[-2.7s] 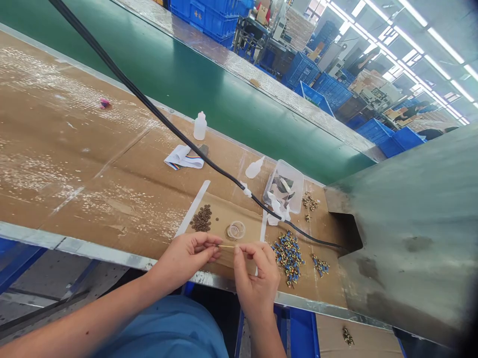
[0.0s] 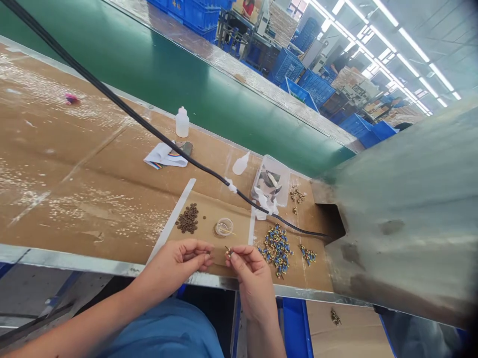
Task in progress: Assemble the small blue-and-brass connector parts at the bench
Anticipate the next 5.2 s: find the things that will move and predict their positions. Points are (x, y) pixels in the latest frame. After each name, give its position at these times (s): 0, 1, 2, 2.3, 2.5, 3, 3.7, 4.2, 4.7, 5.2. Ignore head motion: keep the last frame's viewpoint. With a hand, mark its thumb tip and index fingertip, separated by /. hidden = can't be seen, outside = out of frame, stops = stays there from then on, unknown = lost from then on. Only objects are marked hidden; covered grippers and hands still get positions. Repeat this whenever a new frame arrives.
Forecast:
blue-and-brass connector: (229, 253) (214, 256) stops
left hand: (215, 257)/(217, 251) (212, 258)/(217, 251) (208, 260)/(213, 249) (207, 261)/(213, 247) (207, 259)/(213, 246) (207, 259)/(213, 246) (206, 261)/(214, 242) (205, 257)/(208, 239) stops
right hand: (234, 256)/(234, 251) (219, 262)/(217, 258) (216, 264)/(209, 265) (216, 265)/(207, 265) (215, 265)/(205, 265) (215, 265)/(206, 265) (217, 266)/(210, 263) (221, 265)/(214, 263) (219, 269)/(210, 267) (217, 270)/(209, 268)

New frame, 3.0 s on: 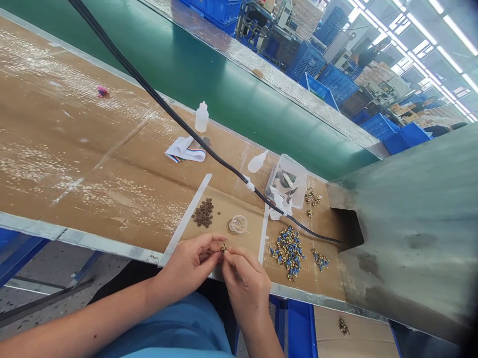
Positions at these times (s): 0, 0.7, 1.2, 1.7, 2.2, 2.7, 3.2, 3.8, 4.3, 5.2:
blue-and-brass connector: (224, 249) (226, 249) (230, 250) (228, 250) (228, 250) (228, 251) (305, 254) (314, 259) hidden hidden
left hand: (221, 254)/(228, 241) (220, 255)/(229, 238) (220, 252)/(223, 234) (219, 251)/(222, 234) (219, 253)/(222, 233) (218, 251)/(220, 232) (222, 250)/(222, 234) (211, 234)/(217, 234) (218, 210)/(222, 218) (226, 238)/(220, 240)
right hand: (229, 260)/(221, 259) (231, 261)/(225, 258) (235, 261)/(229, 259) (233, 265)/(225, 261) (232, 265)/(224, 263) (233, 265)/(226, 264) (307, 258)/(306, 258) (316, 262)/(318, 260) (297, 253)/(298, 250) (264, 252)/(261, 248)

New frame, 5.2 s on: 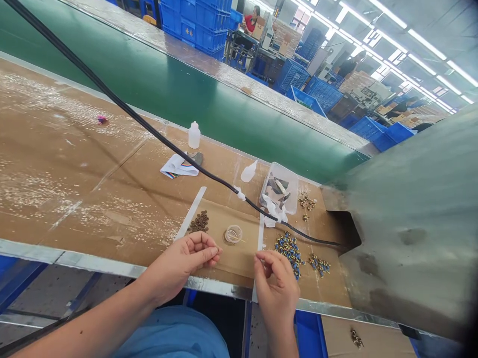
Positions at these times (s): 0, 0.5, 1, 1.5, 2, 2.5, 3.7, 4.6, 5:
thin wooden toothpick: (237, 237) (237, 237) (237, 237) (237, 237) (236, 236) (237, 237) (236, 236) (228, 252) (225, 260)
small brown disc: (219, 251) (220, 251) (220, 253) (221, 252) (219, 250) (220, 252) (221, 253) (220, 266) (220, 263)
left hand: (220, 249)/(215, 251) (222, 250)/(218, 246) (223, 254)/(220, 247) (223, 252)/(220, 248) (222, 247)/(219, 247) (223, 254)/(223, 246) (225, 255)/(224, 250) (225, 269)/(229, 262) (222, 265)/(226, 259)
right hand: (260, 261)/(257, 256) (243, 263)/(237, 259) (243, 262)/(237, 258) (246, 260)/(241, 256) (243, 244)/(240, 242) (245, 243)/(242, 243) (245, 244)/(243, 243) (227, 271)/(221, 268) (233, 266)/(229, 264)

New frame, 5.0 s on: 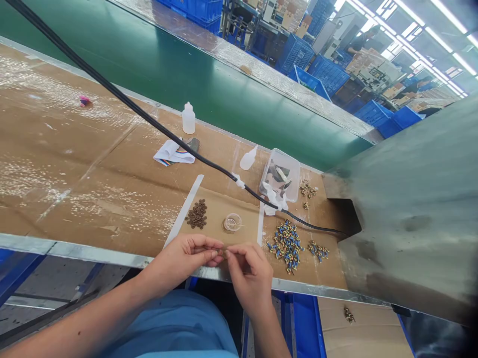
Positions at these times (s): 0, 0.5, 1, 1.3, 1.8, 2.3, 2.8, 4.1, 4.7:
thin wooden toothpick: (223, 249) (237, 224) (236, 224) (236, 225) (241, 238) (230, 247) (231, 247) (229, 248) (241, 235)
right hand: (232, 254)/(228, 253) (247, 229)/(243, 228) (242, 230)/(239, 231) (246, 230)/(243, 233) (257, 241)/(255, 244) (243, 252)/(240, 257) (245, 252)/(242, 257) (241, 255)/(239, 258) (256, 239)/(255, 243)

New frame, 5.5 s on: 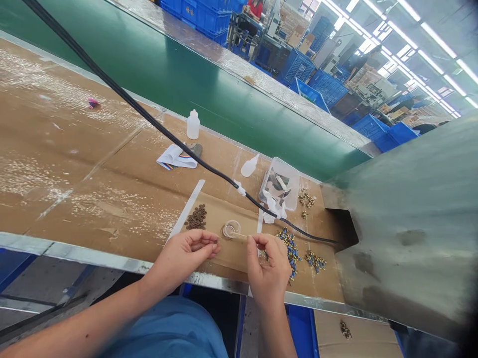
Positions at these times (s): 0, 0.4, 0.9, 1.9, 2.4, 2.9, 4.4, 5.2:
thin wooden toothpick: (240, 235) (227, 245) (226, 244) (229, 244) (226, 245) (237, 231) (240, 235) (226, 244)
right hand: (251, 241)/(249, 244) (241, 249)/(238, 255) (239, 250)/(236, 254) (243, 250)/(241, 255) (241, 251)/(238, 256) (248, 236)/(246, 238) (254, 241)/(252, 244) (241, 246)/(238, 252)

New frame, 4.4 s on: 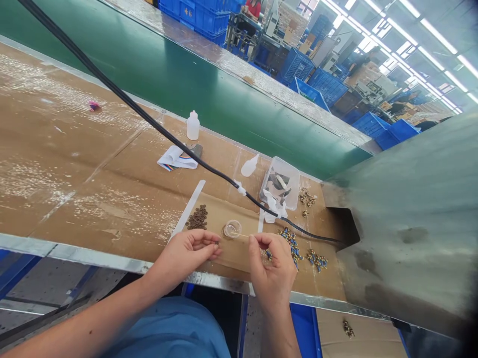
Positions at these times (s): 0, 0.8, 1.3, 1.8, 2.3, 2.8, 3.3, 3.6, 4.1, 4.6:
thin wooden toothpick: (240, 235) (227, 244) (231, 241) (236, 231) stops
blue-and-brass connector: hidden hidden hidden hidden hidden (274, 243) (252, 257) (236, 256) (227, 255) (224, 254)
small brown disc: (218, 245) (217, 245) (218, 245) (219, 244) (219, 245) (219, 248) (222, 255) stops
left hand: (222, 246)/(220, 241) (222, 247)/(221, 242) (221, 246)/(220, 241) (225, 245)/(220, 239) (227, 246)/(221, 239) (226, 249)/(221, 243) (228, 255)/(223, 250) stops
right hand: (255, 240)/(252, 243) (241, 246)/(238, 251) (248, 244)/(245, 249) (258, 245)/(256, 238) (276, 263)/(274, 254) (275, 255)/(270, 242) (255, 257)/(255, 251) (238, 259)/(238, 254) (230, 261)/(230, 255) (227, 261)/(228, 255)

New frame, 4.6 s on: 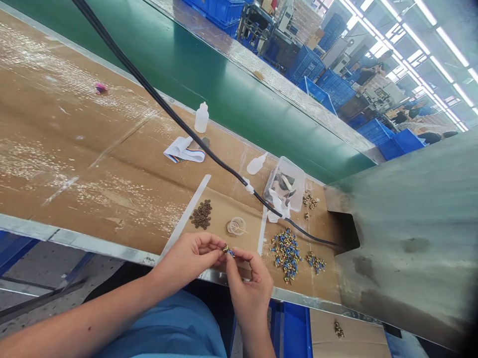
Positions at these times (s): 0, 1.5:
right hand: (231, 258)/(232, 252) (228, 260)/(223, 261)

